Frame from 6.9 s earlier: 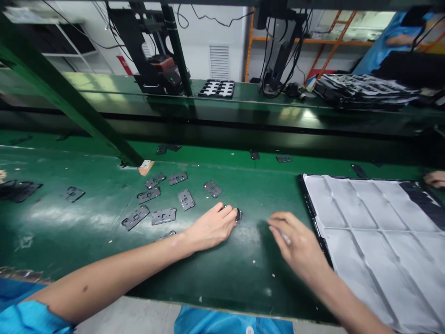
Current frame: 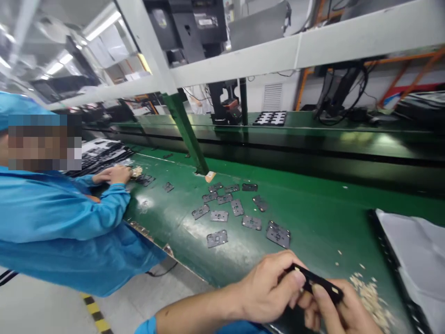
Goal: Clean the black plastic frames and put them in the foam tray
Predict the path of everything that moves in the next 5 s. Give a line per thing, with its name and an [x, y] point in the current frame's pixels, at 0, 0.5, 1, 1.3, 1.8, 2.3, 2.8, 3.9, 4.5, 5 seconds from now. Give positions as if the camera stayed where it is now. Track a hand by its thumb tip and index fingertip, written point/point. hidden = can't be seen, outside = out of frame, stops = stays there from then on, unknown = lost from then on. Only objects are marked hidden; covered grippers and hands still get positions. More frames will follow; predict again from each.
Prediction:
black plastic frame: [315, 282] [310, 288] [305, 286] [306, 287] [308, 289] [308, 289] [313, 288] [317, 290] [317, 288] [314, 287]
left hand: [309, 276]/[307, 285] [296, 269]/[300, 291] [288, 263]/[293, 287] [289, 264]/[293, 287] [290, 266]/[294, 288] [291, 268]/[295, 290] [297, 280]/[303, 293] [305, 283]/[308, 306] [306, 280]/[307, 303] [301, 268]/[297, 293]

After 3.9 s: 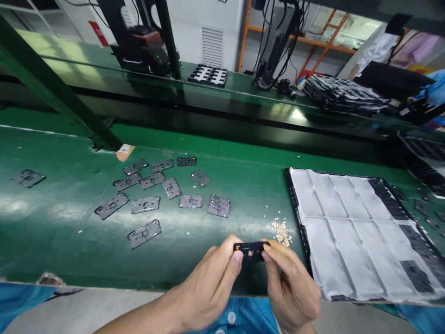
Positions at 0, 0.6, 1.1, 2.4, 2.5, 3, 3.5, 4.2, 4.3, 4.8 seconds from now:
black plastic frame: [251, 251] [251, 250] [249, 249] [244, 252] [244, 252] [244, 253] [242, 258] stops
left hand: [241, 252]/[243, 268] [242, 250]/[243, 266] [238, 239]/[235, 261] [233, 235]/[247, 246] [232, 235]/[243, 248] [230, 238]/[232, 258] [230, 251]/[237, 264] [230, 253]/[236, 269] stops
right hand: [269, 255]/[264, 250] [269, 255]/[262, 253] [265, 256]/[263, 256] [256, 262]/[265, 257] [255, 262]/[265, 258] [255, 256]/[261, 236] [253, 248]/[249, 247] [256, 251]/[249, 251] [256, 252]/[249, 252] [255, 248]/[248, 249]

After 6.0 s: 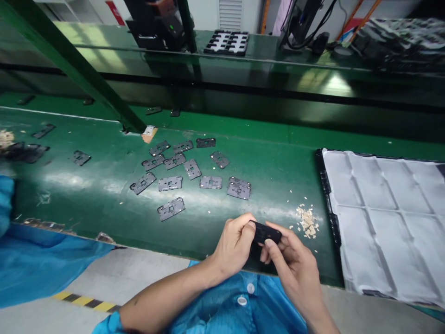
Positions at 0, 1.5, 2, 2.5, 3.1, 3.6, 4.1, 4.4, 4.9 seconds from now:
black plastic frame: [265, 235] hidden [254, 232] [238, 197] [239, 189] [239, 190] [241, 189] [241, 191] [241, 187]

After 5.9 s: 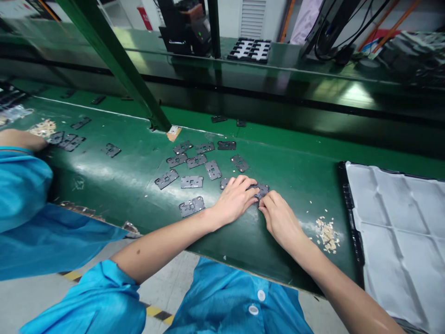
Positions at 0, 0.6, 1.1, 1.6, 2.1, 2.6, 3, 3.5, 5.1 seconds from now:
black plastic frame: [219, 119] [219, 119] [219, 119] [219, 119] [219, 119] [219, 119] [219, 119] [219, 119] [201, 136]
left hand: [257, 199]/[260, 192] [258, 199]/[258, 192] [258, 199]/[259, 193] [259, 197]/[261, 191] [235, 220]/[233, 209] [254, 237]/[246, 205] [275, 258]/[263, 219] [276, 217]/[284, 213] [206, 136]/[204, 132]
right hand: [263, 204]/[260, 210] [276, 220]/[262, 210] [278, 218]/[263, 208] [278, 212]/[277, 217] [301, 230]/[296, 226] [297, 224]/[290, 216] [305, 229]/[299, 220] unknown

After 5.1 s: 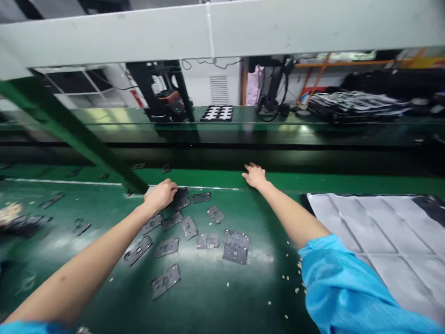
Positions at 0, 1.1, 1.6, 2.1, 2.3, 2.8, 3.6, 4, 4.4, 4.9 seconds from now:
black plastic frame: hidden outside outside [243, 326] [233, 320] [237, 317] [238, 320] [239, 324] [243, 326] [243, 327]
right hand: [246, 169]/[249, 164] [253, 328]/[241, 314] [279, 309]/[275, 311] [264, 310]/[262, 301] [259, 310]/[258, 309] [264, 306]/[266, 300] [260, 314]/outside [257, 324]/outside [260, 325]/outside [260, 330]/outside

